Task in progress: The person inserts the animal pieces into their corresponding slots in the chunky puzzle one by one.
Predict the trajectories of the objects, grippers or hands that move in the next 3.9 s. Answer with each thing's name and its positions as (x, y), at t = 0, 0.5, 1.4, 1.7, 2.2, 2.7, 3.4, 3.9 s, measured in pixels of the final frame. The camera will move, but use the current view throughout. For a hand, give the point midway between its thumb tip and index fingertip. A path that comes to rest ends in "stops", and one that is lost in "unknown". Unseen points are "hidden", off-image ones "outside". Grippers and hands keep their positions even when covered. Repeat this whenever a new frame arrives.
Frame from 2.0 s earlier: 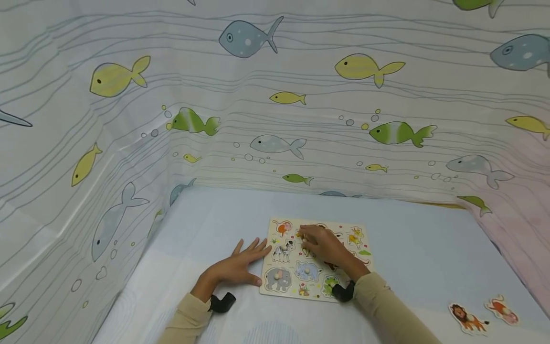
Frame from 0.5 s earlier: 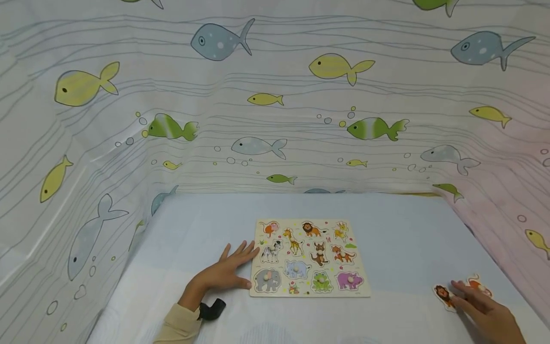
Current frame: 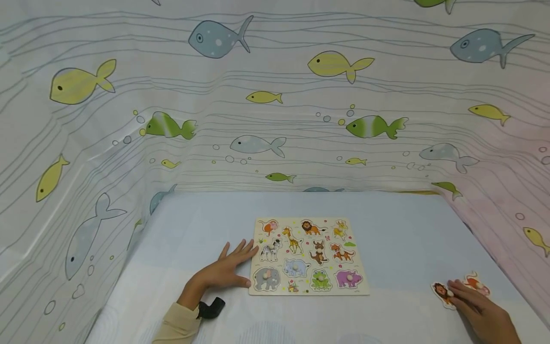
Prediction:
lion puzzle piece: (446, 295) (446, 295) (431, 281) (411, 266) (362, 235) (333, 223) (318, 220) (312, 223)
right hand: (448, 293) (445, 292) (428, 279) (409, 264) (360, 235) (328, 222) (312, 223) (306, 225)

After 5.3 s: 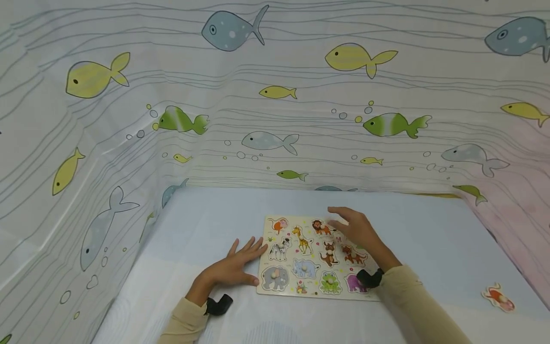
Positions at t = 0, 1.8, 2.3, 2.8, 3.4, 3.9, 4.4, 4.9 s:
orange monkey puzzle piece: (498, 297) hidden hidden (492, 293) (433, 255) (374, 229) (343, 221) (318, 217)

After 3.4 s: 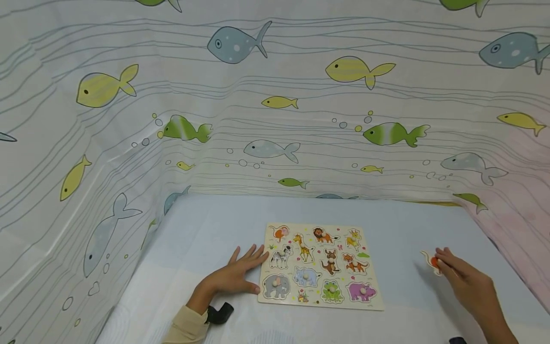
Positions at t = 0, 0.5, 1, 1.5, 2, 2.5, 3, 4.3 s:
orange monkey puzzle piece: (433, 262) (374, 236) (344, 227) (319, 223) (297, 225) (282, 227) (274, 231) (276, 233)
right hand: (435, 257) (373, 233) (342, 225) (316, 223) (294, 224) (279, 226) (271, 228) (272, 229)

